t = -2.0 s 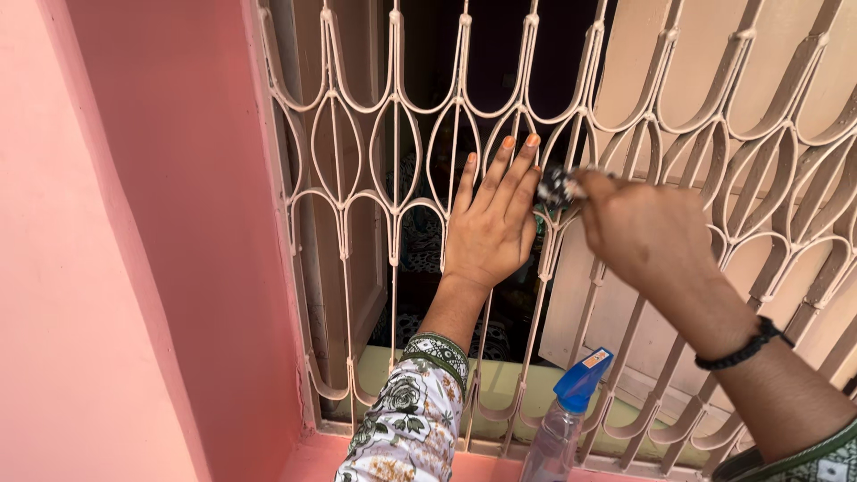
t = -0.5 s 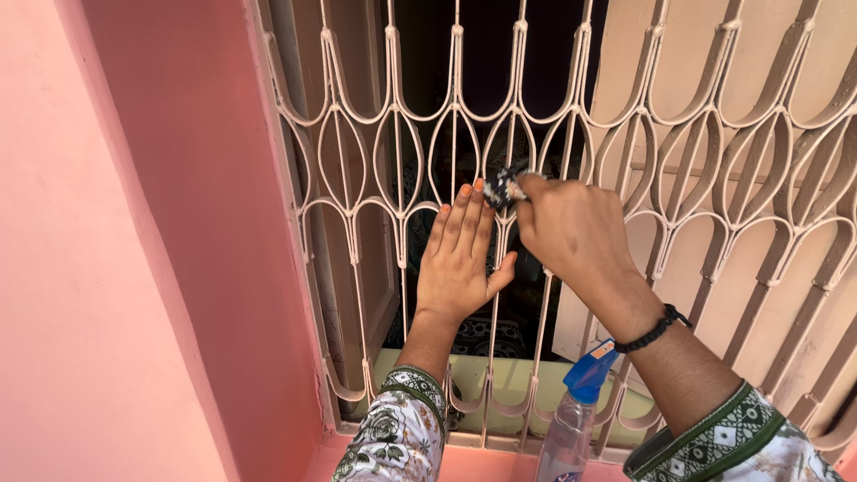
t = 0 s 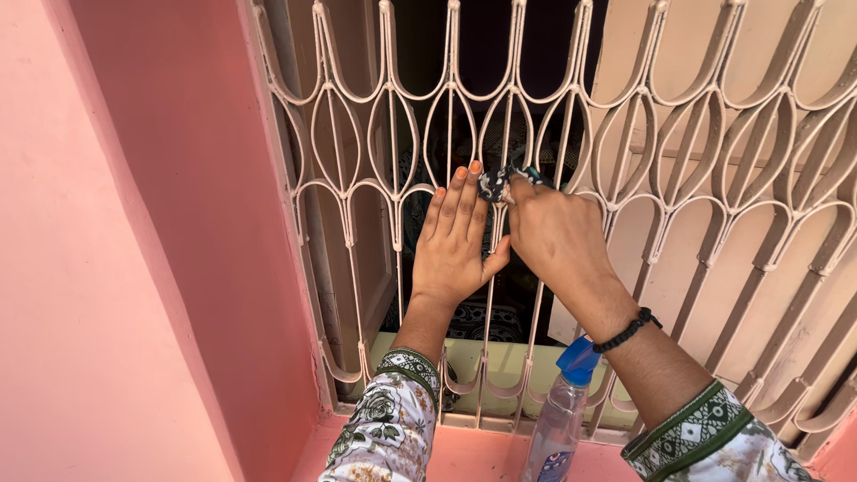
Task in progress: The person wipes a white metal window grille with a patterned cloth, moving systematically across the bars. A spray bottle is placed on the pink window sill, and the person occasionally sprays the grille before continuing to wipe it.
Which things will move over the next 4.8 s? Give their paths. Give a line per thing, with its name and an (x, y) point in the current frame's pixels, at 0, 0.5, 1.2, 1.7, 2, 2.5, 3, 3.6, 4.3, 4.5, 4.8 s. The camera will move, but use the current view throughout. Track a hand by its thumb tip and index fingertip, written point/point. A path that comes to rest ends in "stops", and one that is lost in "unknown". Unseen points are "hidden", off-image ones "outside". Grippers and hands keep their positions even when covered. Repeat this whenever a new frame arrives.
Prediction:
dark floral cloth: (502, 183) (490, 132) (496, 144) (456, 144) (439, 117) (452, 136) (446, 124) (435, 160) (448, 269) (474, 321) (473, 353)
left hand: (506, 238)/(479, 192) (510, 238)/(483, 178) (511, 237)/(464, 179) (517, 246)/(457, 181) (520, 251)/(458, 182) (518, 242)/(455, 181) (515, 242)/(449, 187) (511, 250)/(457, 191) (418, 339)/(393, 286) (421, 345)/(411, 302) (439, 365)/(437, 333)
right hand: (520, 201)/(521, 193) (504, 147)/(508, 131) (514, 159)/(508, 135) (475, 161)/(472, 138) (460, 138)/(459, 103) (462, 161)/(477, 166) (471, 142)/(467, 125) (443, 185)/(454, 174) (454, 268)/(441, 264) (491, 323)/(464, 313) (492, 354)/(479, 345)

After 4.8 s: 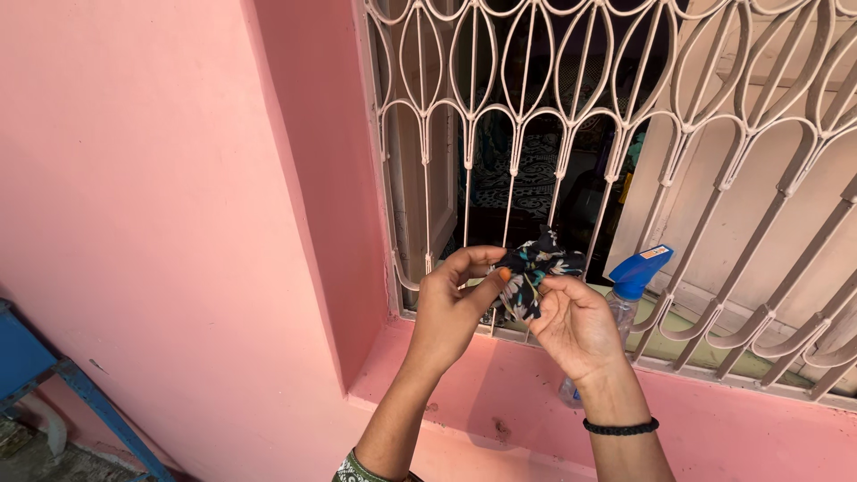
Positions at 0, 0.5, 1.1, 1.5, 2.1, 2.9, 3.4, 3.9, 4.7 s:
dark floral cloth: (533, 272) (533, 294) (503, 315) (476, 350) (467, 373) (449, 88) (496, 64) (491, 41) (512, 39)
left hand: (504, 276)/(502, 251) (509, 303)/(506, 274) (477, 289)/(481, 285) (450, 321)/(453, 315) (466, 377)/(456, 373) (448, 88)/(438, 81) (470, 66)/(482, 53) (481, 51)/(467, 37) (483, 49)/(480, 20)
right hand: (549, 277)/(538, 268) (558, 290)/(531, 278) (581, 296)/(516, 301) (530, 358)/(522, 343) (545, 395)/(534, 383) (566, 144)/(571, 112) (563, 96)/(564, 38) stops

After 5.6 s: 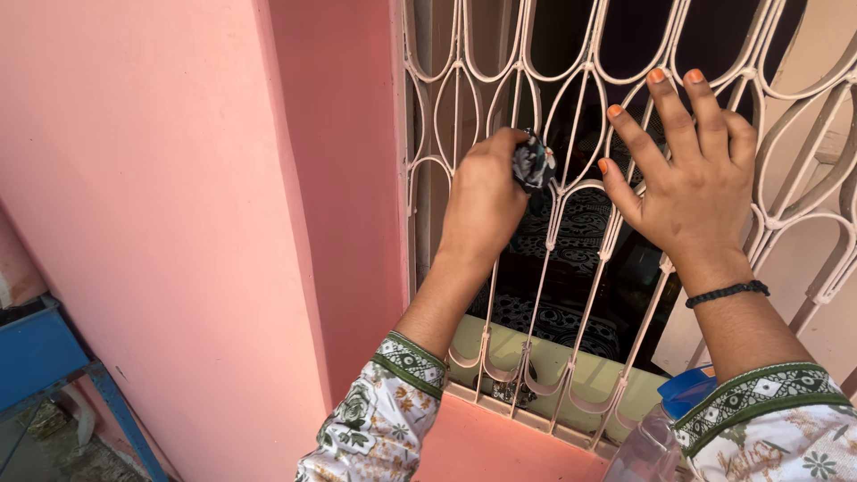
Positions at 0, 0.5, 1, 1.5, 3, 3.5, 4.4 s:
dark floral cloth: (532, 163) (535, 104) (518, 121) (475, 150) (453, 95) (459, 117) (469, 141)
left hand: (510, 172)/(515, 138) (507, 123)/(524, 83) (494, 149)/(551, 85) (445, 169)/(441, 86) (432, 116)/(431, 104) (438, 138)/(440, 110) (443, 151)/(452, 124)
right hand: (609, 162)/(617, 114) (611, 164)/(620, 118) (605, 167)/(617, 120) (613, 169)/(621, 121) (595, 182)/(596, 149) stops

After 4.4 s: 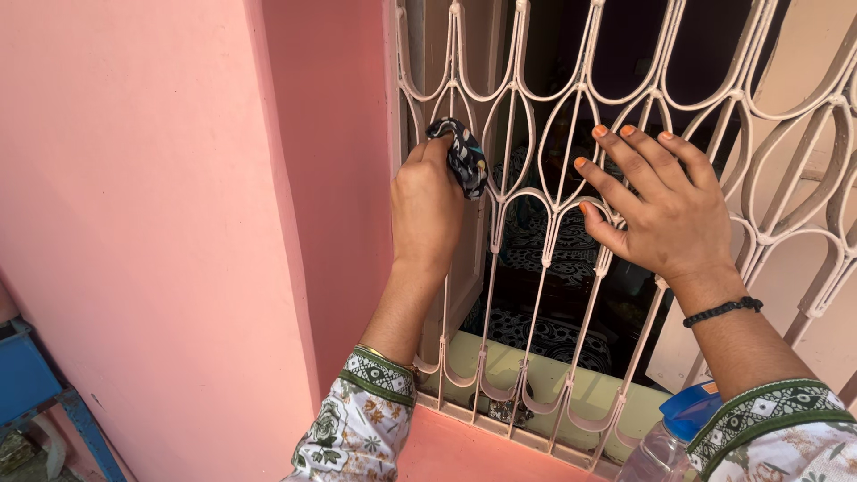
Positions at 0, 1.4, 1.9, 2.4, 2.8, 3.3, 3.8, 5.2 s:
dark floral cloth: (462, 157) (487, 140) (428, 138) (475, 313) (436, 218) (458, 236) (460, 236) (450, 329)
left hand: (436, 166)/(445, 140) (468, 153)/(464, 156) (403, 164)/(396, 128) (461, 317)/(469, 305) (422, 234)/(416, 213) (446, 258)/(433, 232) (446, 260)/(443, 247) (433, 342)/(437, 321)
right hand: (584, 198)/(588, 166) (586, 201)/(589, 169) (585, 199)/(588, 168) (583, 196)/(585, 167) (580, 197)/(581, 169) (582, 199)/(584, 170) (584, 198)/(587, 169) (570, 308)/(568, 256)

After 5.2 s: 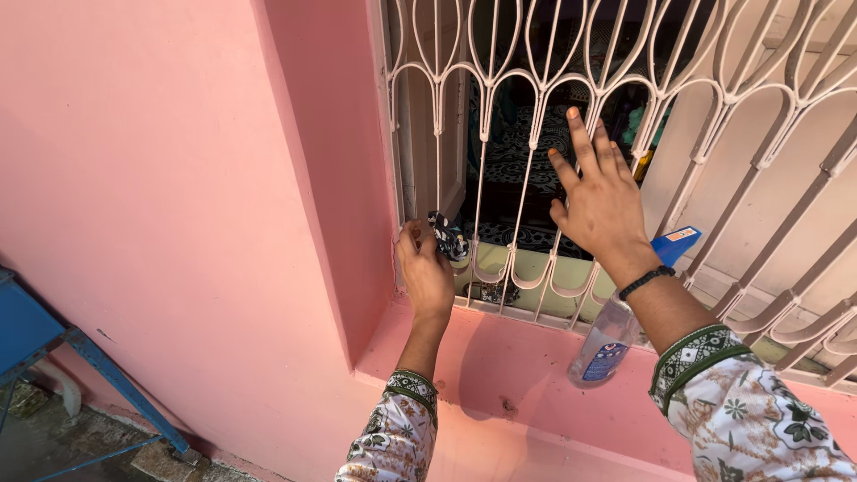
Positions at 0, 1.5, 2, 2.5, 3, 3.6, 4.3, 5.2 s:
dark floral cloth: (447, 238) (491, 353) (526, 391) (634, 424) (723, 440) (651, 412) (652, 429) (641, 424)
clear spray bottle with blue trigger head: (613, 331) (613, 331) (613, 331) (613, 331) (622, 319) (493, 309) (517, 317) (499, 302)
left hand: (433, 253)/(434, 232) (493, 367)/(499, 351) (507, 370)/(542, 371) (573, 364)/(564, 345) (602, 354)/(581, 309) (478, 339)/(472, 296) (537, 250)/(511, 280) (509, 289)/(469, 279)
right hand: (562, 200)/(558, 149) (512, 393)/(520, 361) (557, 398)/(548, 389) (654, 425)/(642, 410) (741, 449)/(732, 435) (666, 418)/(660, 406) (666, 435)/(657, 417) (656, 427)/(646, 411)

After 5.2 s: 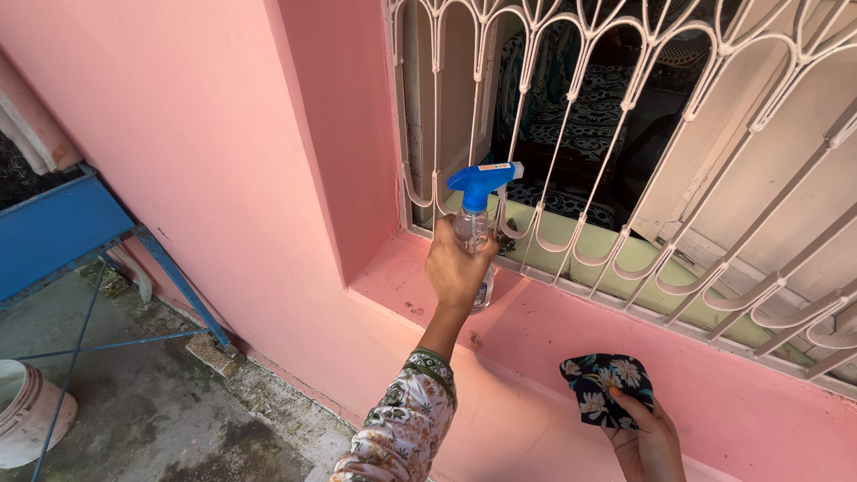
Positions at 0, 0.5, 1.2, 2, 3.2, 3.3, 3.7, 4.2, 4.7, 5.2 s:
dark floral cloth: (608, 388) (621, 389) (605, 371) (659, 250) (619, 247) (622, 248) (596, 248) (605, 224) (593, 259) (604, 247)
clear spray bottle with blue trigger head: (473, 238) (389, 211) (414, 211) (410, 205) stops
left hand: (493, 234)/(456, 218) (407, 215)/(381, 189) (432, 219)/(396, 182) (556, 273)/(548, 237) (556, 299)/(550, 264) (555, 299)/(551, 264) (550, 300)/(545, 265) (493, 290)/(492, 268) stops
right hand: (622, 393)/(617, 377) (632, 391)/(629, 376) (616, 379)/(616, 365) (656, 259)/(675, 232) (611, 257)/(629, 255) (622, 263)/(634, 252) (590, 272)/(590, 251) (604, 250)/(607, 227) (594, 262)/(601, 246) (588, 265)/(592, 242)

